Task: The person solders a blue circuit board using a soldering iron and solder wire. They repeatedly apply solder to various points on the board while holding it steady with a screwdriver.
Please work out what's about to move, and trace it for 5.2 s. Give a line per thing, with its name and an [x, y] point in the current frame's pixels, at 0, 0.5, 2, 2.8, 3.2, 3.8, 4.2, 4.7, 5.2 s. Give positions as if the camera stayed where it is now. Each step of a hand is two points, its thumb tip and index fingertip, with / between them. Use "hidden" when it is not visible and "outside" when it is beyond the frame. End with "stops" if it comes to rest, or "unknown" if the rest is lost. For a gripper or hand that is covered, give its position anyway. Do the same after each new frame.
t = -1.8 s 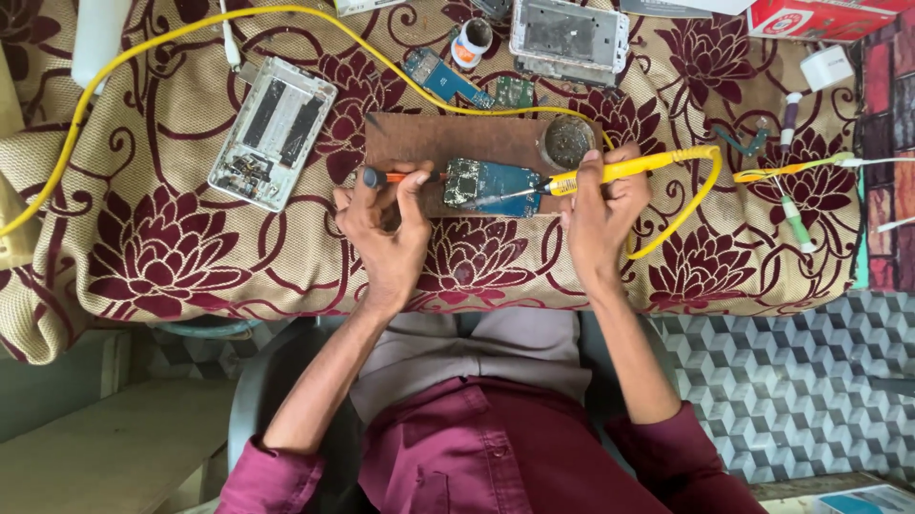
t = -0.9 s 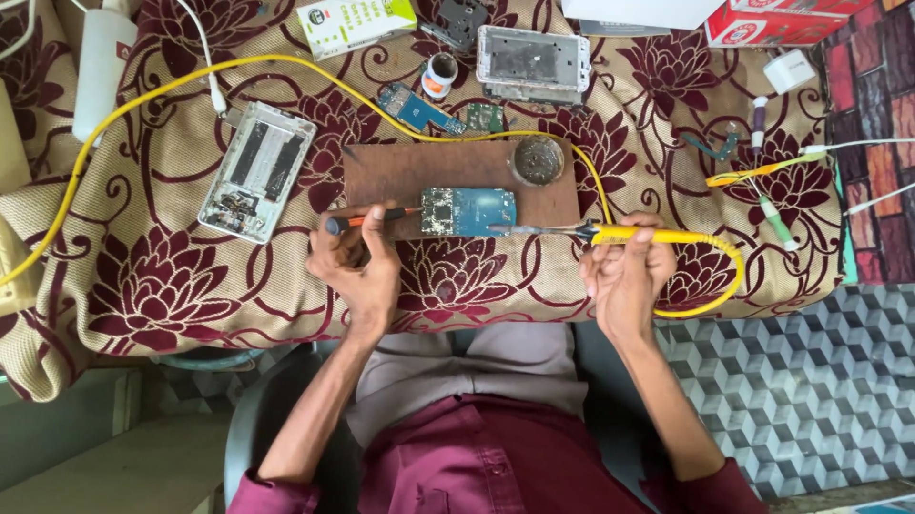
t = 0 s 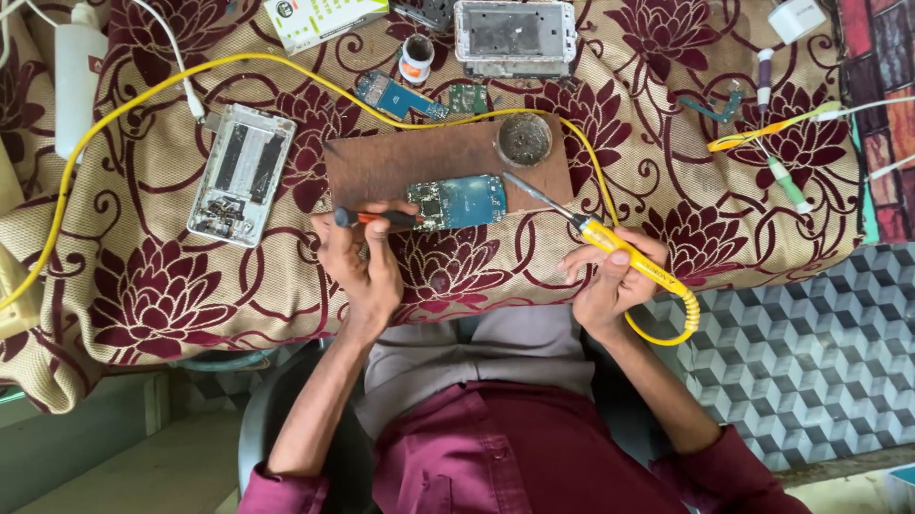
yellow soldering iron: [603, 238] [613, 229] [600, 223] [591, 231] [593, 231] [583, 233] [586, 232] [590, 223] [589, 224]
orange and black screwdriver: [372, 217] [367, 214] [332, 212] [341, 212] [339, 214] [342, 209] stops
blue rectangular circuit board: [456, 201] [446, 195] stops
left hand: [376, 212]/[384, 204] [375, 207]/[380, 208] [328, 212]/[333, 199] [351, 211]/[349, 198] [346, 216]/[346, 194] [350, 210]/[363, 199] [349, 209]/[357, 192] stops
right hand: [619, 258]/[617, 237] [635, 249]/[628, 229] [621, 243]/[609, 212] [617, 236]/[608, 217] [616, 231]/[611, 218] [606, 237]/[599, 222] [608, 236]/[600, 221] [617, 226]/[606, 216] [618, 226]/[608, 216]

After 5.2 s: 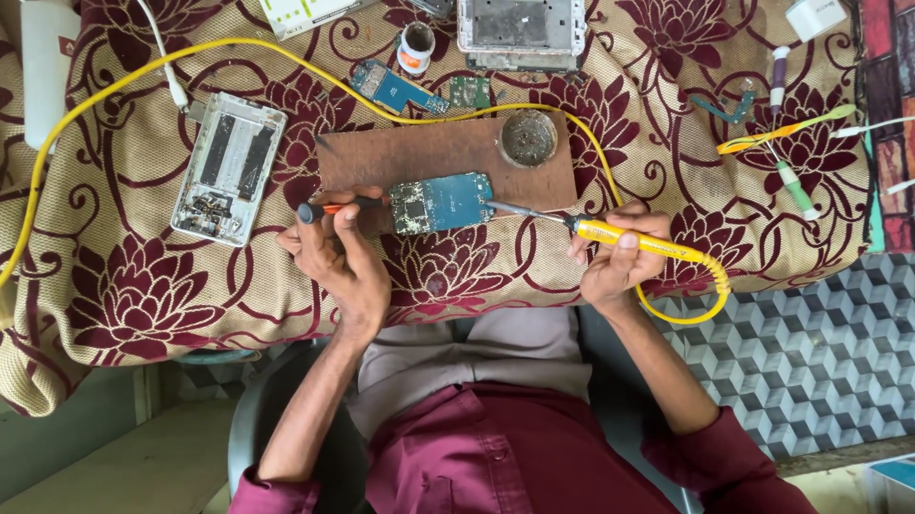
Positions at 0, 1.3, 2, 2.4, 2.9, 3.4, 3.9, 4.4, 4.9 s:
yellow soldering iron: [595, 230] [600, 219] [601, 217] [611, 214] [598, 216] [598, 218] [600, 217] [597, 221] [604, 216]
right hand: [625, 234]/[615, 222] [630, 219]/[618, 212] [631, 216]/[619, 210] [646, 213]/[632, 206] [633, 215]/[617, 211] [630, 218]/[621, 215] [634, 221]/[623, 216] [627, 225]/[617, 217] [633, 219]/[625, 211]

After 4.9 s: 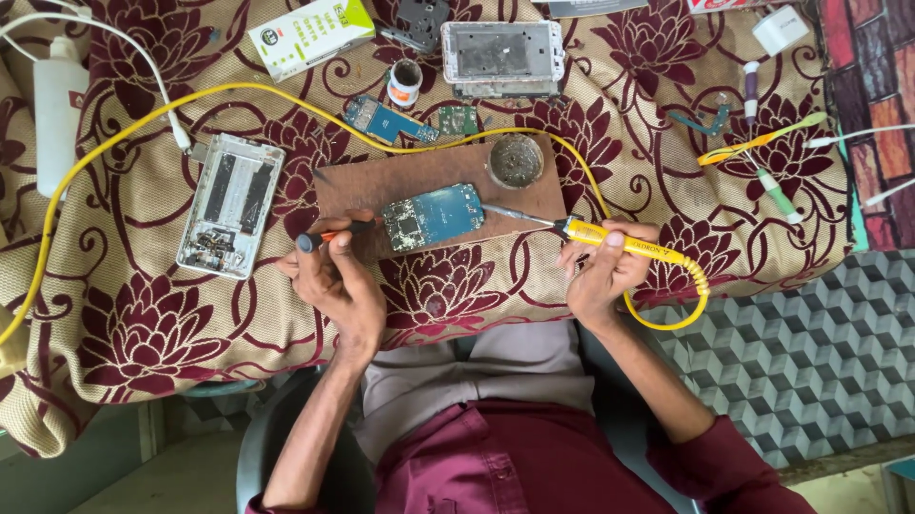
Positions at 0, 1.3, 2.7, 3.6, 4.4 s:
yellow soldering iron: [586, 233] [622, 181] [606, 185] [623, 168] [530, 213]
orange and black screwdriver: [332, 234] [330, 221] [335, 219] [325, 216] [321, 218]
left hand: [336, 232]/[345, 223] [334, 223]/[342, 212] [338, 218]/[350, 209] [328, 218]/[339, 205] [322, 221]/[335, 211]
right hand: [614, 234]/[606, 227] [635, 186]/[638, 173] [623, 182]/[619, 173] [656, 183]/[626, 165] [552, 218]/[533, 201]

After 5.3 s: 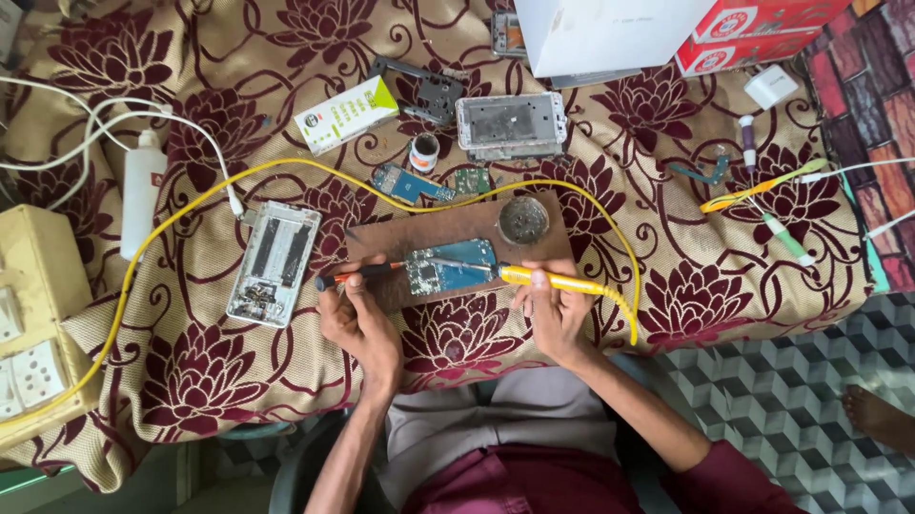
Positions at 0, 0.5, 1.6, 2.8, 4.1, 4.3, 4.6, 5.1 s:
yellow soldering iron: [522, 276] [532, 274] [526, 266] [519, 231] [492, 209] [500, 208] [512, 226] [546, 244]
right hand: [538, 274]/[528, 268] [553, 269]/[538, 267] [543, 264]/[534, 260] [521, 224]/[523, 238] [478, 191]/[490, 212] [494, 188]/[500, 210] [513, 207]/[513, 223] [566, 230]/[547, 239]

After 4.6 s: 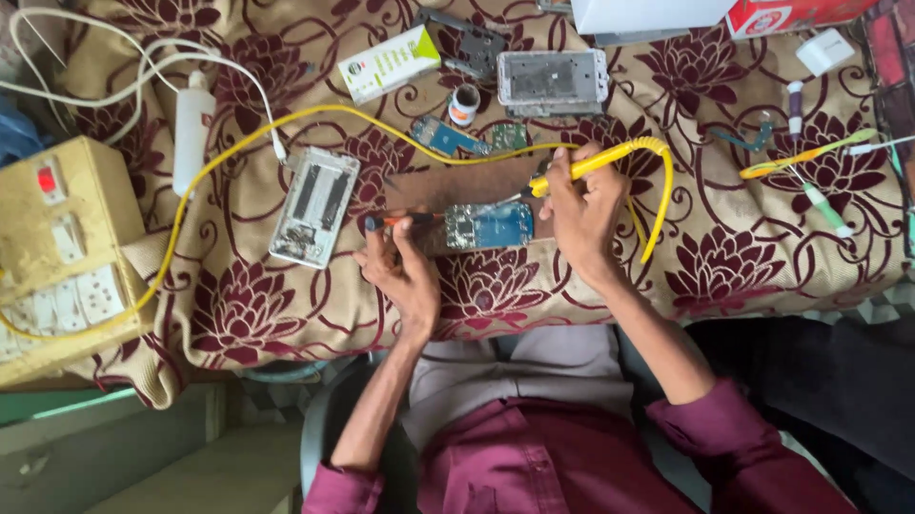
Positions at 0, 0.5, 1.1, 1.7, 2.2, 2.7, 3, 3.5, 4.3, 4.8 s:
yellow soldering iron: [553, 180] [586, 201] [618, 242] [609, 240] [577, 246] [574, 238] [570, 226] [566, 182] [565, 190] [569, 195]
left hand: [401, 224]/[407, 214] [401, 233]/[406, 224] [398, 221]/[401, 212] [410, 221]/[412, 216] [408, 214]/[410, 208] [416, 219]/[420, 211] [416, 220]/[420, 213] [420, 223]/[423, 217] [412, 223]/[415, 214] [406, 218]/[408, 212]
right hand: [555, 161]/[554, 176] [608, 187]/[586, 196] [641, 248]/[635, 237] [623, 251]/[628, 236] [591, 253]/[590, 239] [590, 241]/[585, 235] [584, 221]/[584, 226] [562, 166]/[570, 185] [571, 176]/[573, 195] [579, 181]/[578, 202]

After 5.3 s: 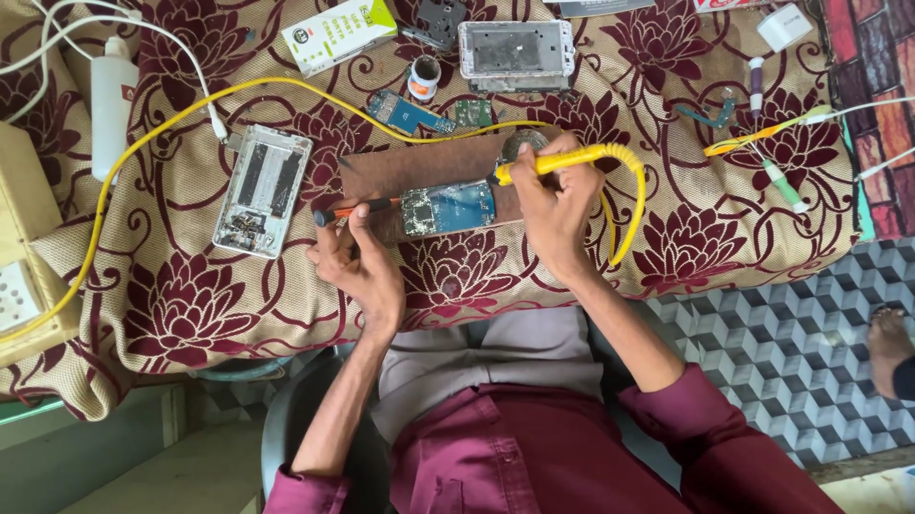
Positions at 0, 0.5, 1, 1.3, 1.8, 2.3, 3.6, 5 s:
yellow soldering iron: [520, 170] [504, 135] [511, 138] [521, 143] [565, 152] [633, 131] [573, 226] [560, 229]
orange and black screwdriver: [349, 211] [352, 210] [357, 215] [355, 213] [355, 213] [418, 226] [364, 203] [355, 203]
left hand: [359, 209]/[364, 206] [363, 212]/[363, 203] [366, 215]/[364, 203] [363, 213]/[362, 203] [362, 214]/[360, 204] [427, 230]/[436, 237] [370, 201]/[372, 195] [358, 204]/[363, 196]
right hand: [521, 152]/[529, 174] [502, 131]/[503, 126] [512, 115]/[514, 139] [525, 126]/[520, 148] [577, 124]/[566, 144] [672, 127]/[629, 124] [600, 221]/[576, 217] [586, 224]/[566, 219]

